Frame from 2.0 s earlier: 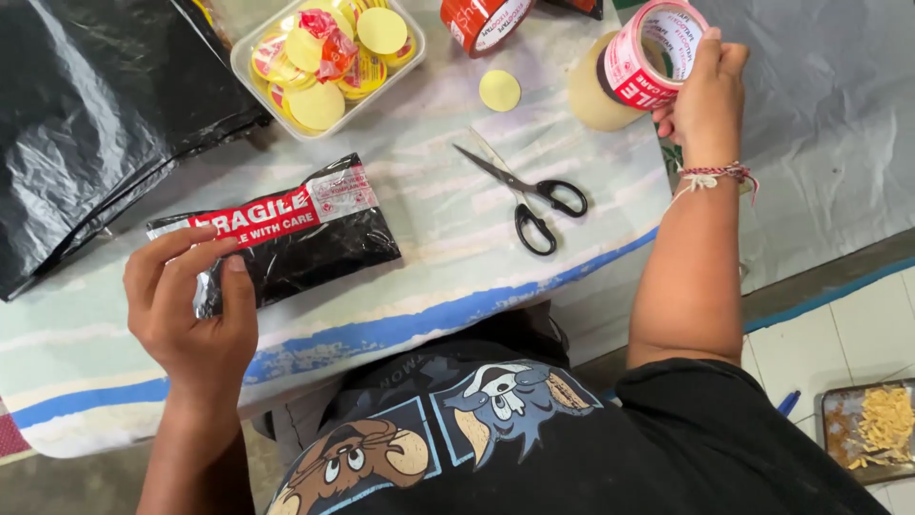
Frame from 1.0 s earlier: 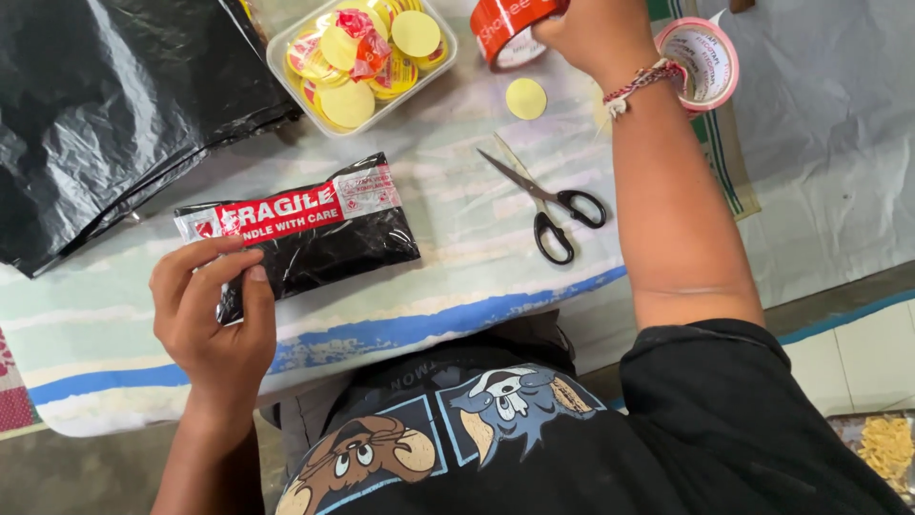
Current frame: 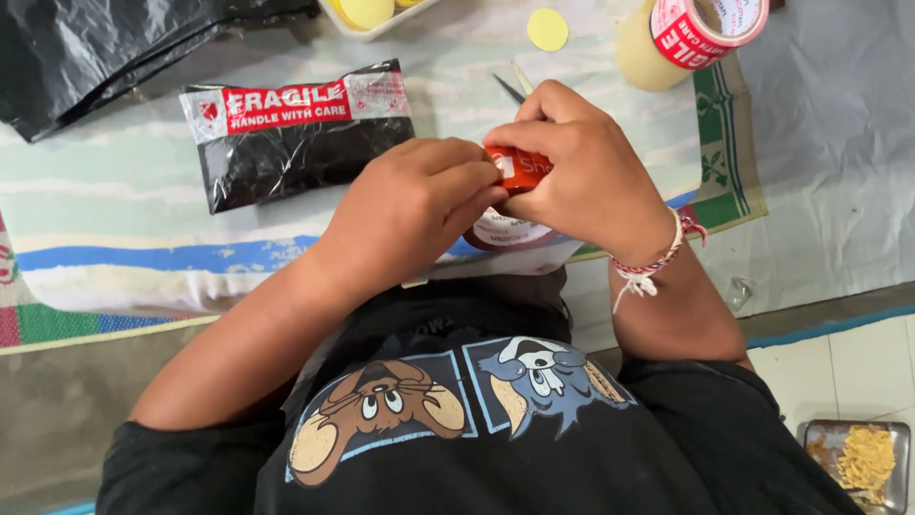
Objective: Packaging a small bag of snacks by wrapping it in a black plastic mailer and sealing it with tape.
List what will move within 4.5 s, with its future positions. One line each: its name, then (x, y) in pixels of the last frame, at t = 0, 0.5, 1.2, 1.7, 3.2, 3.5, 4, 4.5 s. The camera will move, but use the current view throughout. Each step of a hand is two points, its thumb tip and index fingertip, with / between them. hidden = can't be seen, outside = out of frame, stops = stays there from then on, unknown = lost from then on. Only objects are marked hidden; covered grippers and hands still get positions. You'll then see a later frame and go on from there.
orange Shopee tape roll: (515, 193) (512, 236) (468, 231) (479, 236) (468, 192) (478, 202) (533, 177) (531, 173)
strip of orange Shopee tape: hidden hidden hidden hidden (357, 186) (350, 194) (336, 186) (326, 186)
left hand: (498, 185)/(488, 186) (461, 214)/(459, 223) (435, 221)/(439, 212) (431, 246)/(431, 236) (323, 168)/(309, 182) (287, 174)/(272, 191) (194, 170)/(172, 205) (162, 173)/(144, 204)
right hand: (502, 187)/(484, 149) (509, 223)/(477, 180) (472, 217)/(453, 197) (459, 241)/(441, 196) (472, 231)/(489, 152) (478, 229)/(489, 166) (516, 207)/(509, 144) (530, 197)/(518, 169)

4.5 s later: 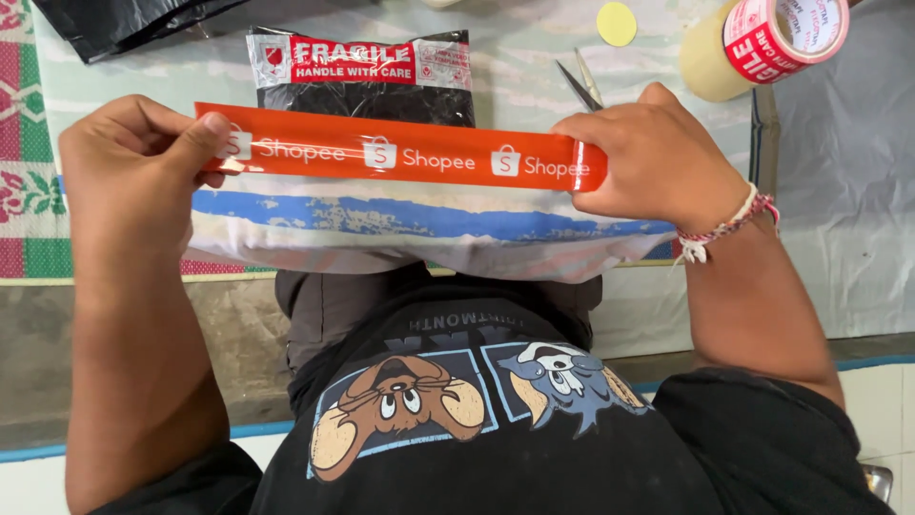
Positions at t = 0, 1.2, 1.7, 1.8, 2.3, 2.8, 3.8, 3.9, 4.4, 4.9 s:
orange Shopee tape roll: (589, 164) (527, 151) (548, 155) (550, 154) (548, 155) (550, 153) (540, 152) stops
black-handled scissors: (589, 94) (589, 94) (589, 94) (589, 94) (589, 94) (589, 94) (589, 94) (589, 94) (639, 195) (535, 316)
strip of orange Shopee tape: (386, 149) (319, 159) (308, 166) (309, 167) (287, 164) (267, 161) (277, 167) (276, 164) (272, 166) (272, 171)
left hand: (225, 112)/(205, 140) (137, 142)/(124, 168) (127, 151)/(104, 176) (123, 154)/(109, 178) (95, 145)/(84, 167) (32, 135)/(18, 164) (39, 153)/(27, 176) (35, 155)/(21, 176) (34, 153)/(23, 177) (37, 164)/(28, 188)
right hand: (583, 188)/(575, 159) (503, 189)/(532, 145) (511, 196)/(519, 135) (512, 194)/(520, 132) (536, 188)/(553, 105) (557, 191)/(579, 110) (612, 185)/(642, 163) (615, 182)/(645, 148) (643, 221)/(645, 215) (544, 328)/(529, 321)

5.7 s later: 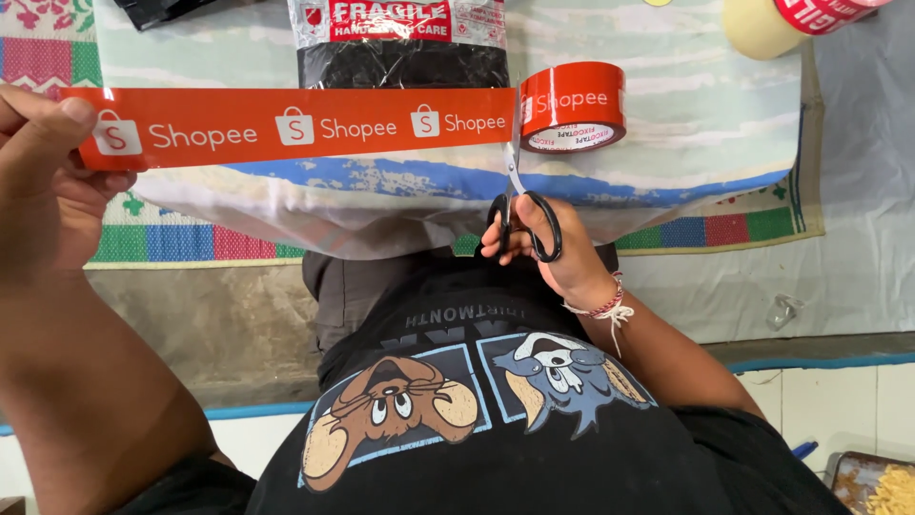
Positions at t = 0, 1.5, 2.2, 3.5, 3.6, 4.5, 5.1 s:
black-handled scissors: (518, 189) (499, 193) (493, 209) (486, 201) (485, 201) (482, 193) (472, 200)
strip of orange Shopee tape: (293, 124) (286, 139) (287, 158) (284, 167) (285, 167) (282, 168) (272, 188)
left hand: (84, 107)/(66, 131) (83, 120)/(68, 144) (88, 145)/(74, 167) (91, 169)/(75, 192) (90, 169)/(73, 194) (87, 176)/(68, 203) (68, 208)/(53, 232)
right hand: (519, 197)/(492, 233) (511, 212)/(491, 243) (505, 228)/(496, 247) (497, 218)/(495, 245) (498, 216)/(494, 242) (497, 209)/(492, 236) (489, 214)/(491, 243)

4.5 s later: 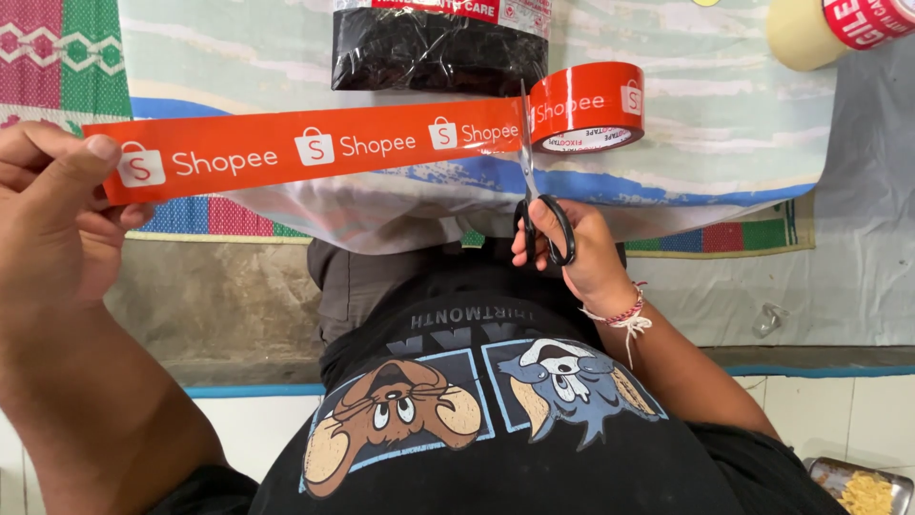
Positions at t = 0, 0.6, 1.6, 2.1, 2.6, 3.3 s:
black-handled scissors: (532, 187) (522, 193) (508, 189) (502, 193) (494, 194) (486, 199)
strip of orange Shopee tape: (310, 145) (299, 164) (295, 174) (285, 178) (281, 182) (240, 202)
left hand: (104, 138)/(83, 166) (83, 172)/(66, 197) (84, 191)/(70, 218) (77, 198)/(61, 224) (75, 206)/(60, 236) (31, 218)/(25, 247)
right hand: (532, 204)/(521, 230) (523, 208)/(519, 238) (516, 199)/(502, 230) (506, 204)/(507, 234) (501, 204)/(503, 233) (485, 214)/(491, 235)

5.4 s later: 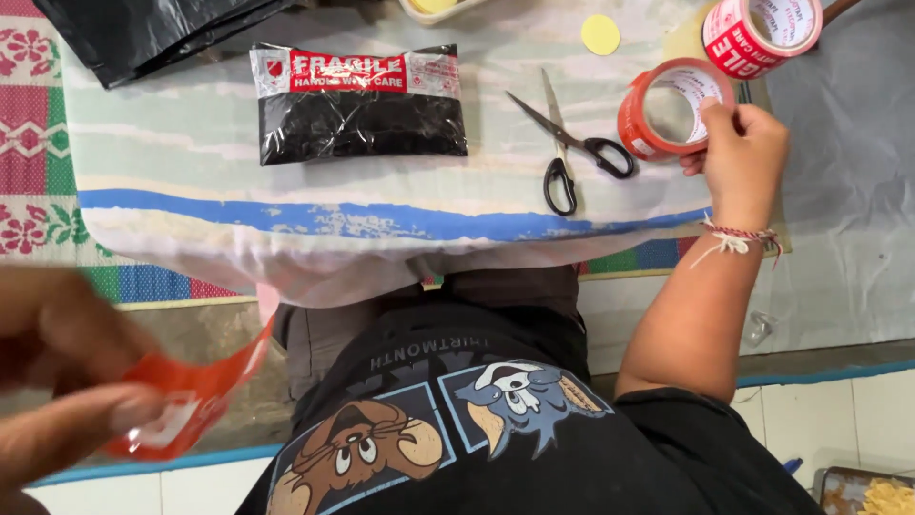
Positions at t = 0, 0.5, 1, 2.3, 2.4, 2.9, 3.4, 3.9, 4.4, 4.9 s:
strip of orange Shopee tape: (200, 393) (301, 219) (381, 81) (330, 110) stops
right hand: (706, 104)/(705, 135) (579, 215)/(486, 79) (496, 144)/(500, 144) (476, 80)/(473, 88) stops

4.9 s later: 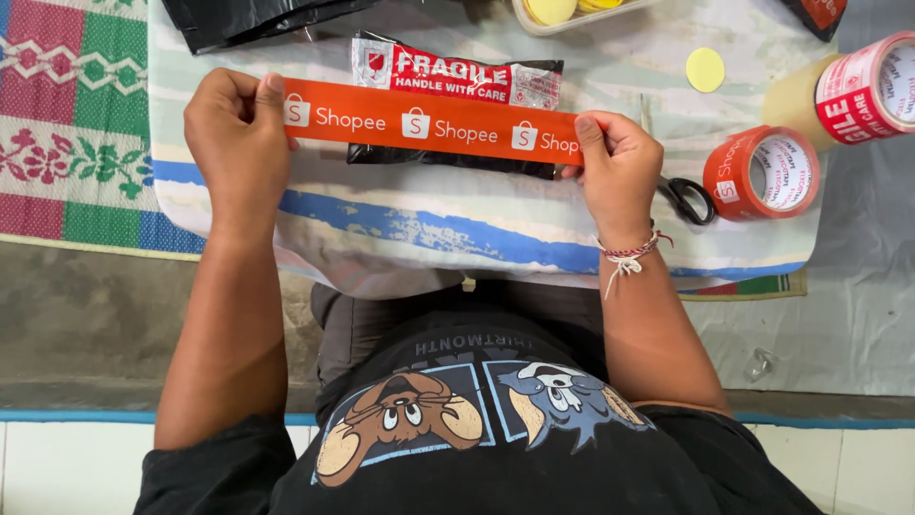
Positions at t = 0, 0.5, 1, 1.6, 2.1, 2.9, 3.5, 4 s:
black plastic mailer package with fragile label: (455, 107) (455, 107) (455, 107) (455, 107) (455, 107) (449, 105) (468, 152) (504, 189)
strip of orange Shopee tape: (427, 123) (429, 124) (431, 125) (423, 118) (428, 118) (410, 124) (443, 175) (490, 214)
left hand: (272, 76)/(267, 109) (276, 83)/(269, 113) (285, 97)/(277, 117) (294, 94)/(278, 109) (292, 93)/(276, 107) (274, 93)/(265, 116) (313, 126)/(303, 158) (462, 187)/(466, 194)
right hand: (582, 114)/(573, 122) (578, 113)/(570, 123) (573, 115)/(564, 125) (562, 113)/(573, 120) (573, 111)/(600, 81) (395, 84)/(453, 71) (442, 138)/(486, 105) (492, 174)/(520, 146)

